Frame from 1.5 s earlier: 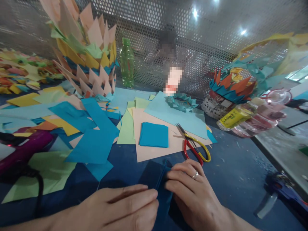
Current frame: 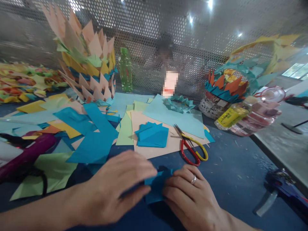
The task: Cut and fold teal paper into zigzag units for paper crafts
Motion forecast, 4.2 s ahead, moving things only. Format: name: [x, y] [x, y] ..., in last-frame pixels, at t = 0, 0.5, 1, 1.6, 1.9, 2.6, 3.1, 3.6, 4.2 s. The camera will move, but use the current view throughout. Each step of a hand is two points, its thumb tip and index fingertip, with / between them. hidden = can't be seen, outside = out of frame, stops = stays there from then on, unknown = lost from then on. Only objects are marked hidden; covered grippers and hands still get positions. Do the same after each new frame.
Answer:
teal origami paper square: [159, 186] [158, 179] [160, 177] [158, 182] [155, 180] [155, 180] stops
left hand: [144, 179]/[155, 171] [137, 187]/[151, 171] [146, 209]/[156, 188] [134, 186]/[146, 191] [140, 181]/[150, 185] [143, 177]/[141, 181] [142, 176]/[133, 186] [142, 176]/[134, 186] [141, 176]/[137, 176]
right hand: [168, 190]/[164, 196] [170, 175]/[168, 160] [171, 173]/[168, 157] [174, 189]/[169, 197] [162, 193]/[165, 189] [165, 179]/[176, 187] [166, 181]/[177, 189] [166, 180]/[178, 189] [166, 178]/[177, 187]

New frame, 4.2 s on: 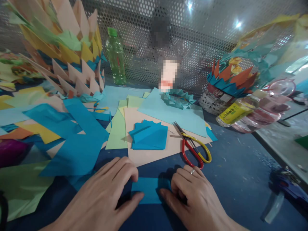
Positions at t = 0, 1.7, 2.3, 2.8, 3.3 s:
teal origami paper square: [151, 191] [153, 191] [152, 191] [148, 192] [157, 207]
right hand: [166, 185]/[179, 197] [177, 200]/[174, 214] [179, 197]/[172, 199] [159, 200]/[156, 177] [174, 191]/[163, 197]

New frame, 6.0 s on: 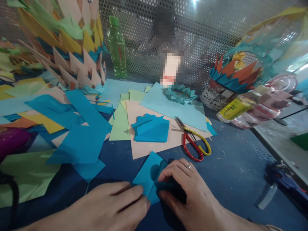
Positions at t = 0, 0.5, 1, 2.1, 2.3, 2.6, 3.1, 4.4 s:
teal origami paper square: [152, 178] [155, 177] [156, 178] [157, 180] [157, 180] [157, 180] [158, 179] [152, 178]
right hand: [167, 188]/[162, 186] [159, 201]/[160, 208] [174, 200]/[171, 208] [169, 215]/[161, 217] [170, 217]/[161, 216] [168, 215]/[161, 215] [171, 218]/[160, 216] [169, 205]/[157, 205]

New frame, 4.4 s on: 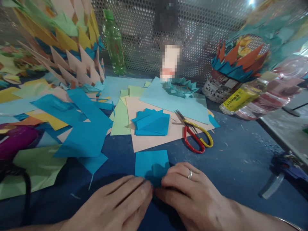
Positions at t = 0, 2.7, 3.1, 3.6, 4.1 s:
right hand: [169, 194]/[158, 194] [162, 190]/[161, 196] [162, 196]/[159, 202] [161, 199]/[155, 202] [163, 197]/[156, 201]

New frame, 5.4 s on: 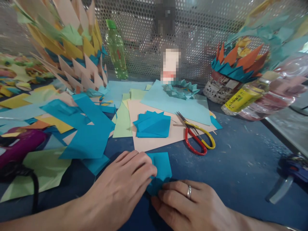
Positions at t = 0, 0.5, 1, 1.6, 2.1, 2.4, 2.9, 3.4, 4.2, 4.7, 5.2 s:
teal origami paper square: [158, 172] [154, 171] [154, 172] [154, 172] [155, 173] [155, 177] [156, 177] [158, 193] [156, 175] stops
right hand: [161, 200]/[158, 205] [160, 197]/[161, 206] [160, 199]/[160, 206] [160, 199]/[159, 205] [161, 199]/[157, 204] [173, 188]/[158, 180] [177, 167]/[159, 160] [180, 172]/[170, 174] [169, 183]/[163, 183] [162, 184]/[163, 188] [160, 196]/[163, 190]

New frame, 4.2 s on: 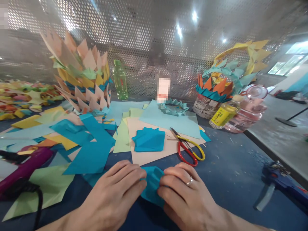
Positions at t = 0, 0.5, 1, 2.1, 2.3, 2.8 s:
left hand: [136, 183]/[148, 190] [138, 189]/[154, 192] [144, 188]/[153, 199] [144, 195]/[143, 207] [144, 192]/[142, 202] [144, 190]/[141, 200]
right hand: [164, 194]/[159, 194] [158, 195]/[160, 201] [157, 205]/[159, 201] [158, 223]/[158, 213] [158, 223]/[158, 215] [157, 223]/[160, 218]

